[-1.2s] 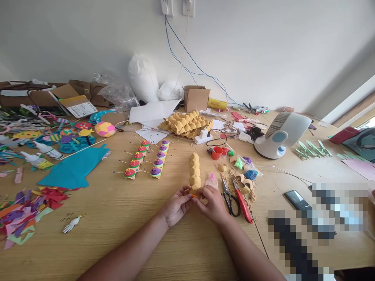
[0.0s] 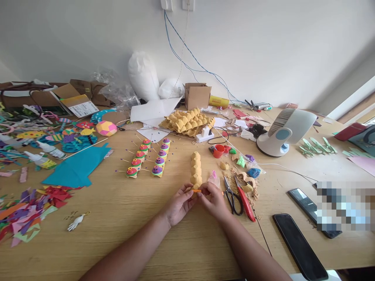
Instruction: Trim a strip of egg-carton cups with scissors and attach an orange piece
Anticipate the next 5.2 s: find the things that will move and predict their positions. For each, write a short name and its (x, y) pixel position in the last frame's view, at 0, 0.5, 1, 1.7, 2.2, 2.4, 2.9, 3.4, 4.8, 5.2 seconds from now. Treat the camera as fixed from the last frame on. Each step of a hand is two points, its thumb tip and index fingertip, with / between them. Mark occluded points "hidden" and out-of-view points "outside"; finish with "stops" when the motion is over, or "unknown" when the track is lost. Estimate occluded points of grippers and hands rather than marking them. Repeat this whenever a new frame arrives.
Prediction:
right hand: (199, 192)/(199, 192) (195, 194)/(197, 185) (196, 193)/(196, 185) (195, 192)/(195, 184) (196, 190)/(194, 183) (197, 190)/(196, 182) (197, 188)/(196, 185) (195, 190)/(195, 185) (196, 190)/(195, 187) (196, 190)/(196, 189)

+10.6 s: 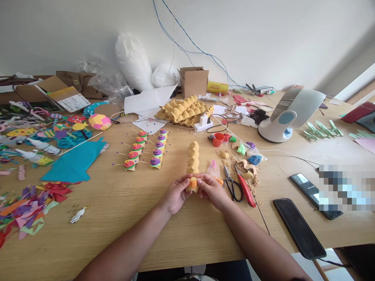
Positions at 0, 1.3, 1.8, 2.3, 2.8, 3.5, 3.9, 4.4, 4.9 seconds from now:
yellow egg-carton strip: (193, 164) (195, 165) (195, 164) (194, 164) (194, 164) (199, 168) (200, 168) (194, 164) (195, 166)

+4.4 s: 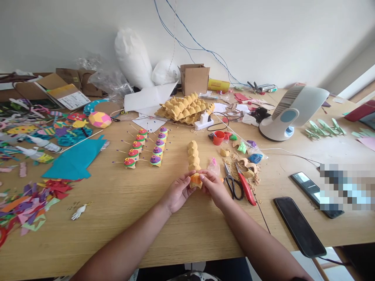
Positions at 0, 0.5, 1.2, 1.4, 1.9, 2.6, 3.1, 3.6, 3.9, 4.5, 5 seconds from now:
right hand: (198, 174)/(197, 174) (197, 175)/(196, 177) (198, 173)/(196, 176) (198, 174)/(197, 176) (197, 175)/(196, 177) (190, 186)/(191, 175) (193, 181)/(194, 171) (194, 181)/(194, 173) (195, 180)/(195, 172) (193, 182)/(193, 173) (192, 184)/(192, 174)

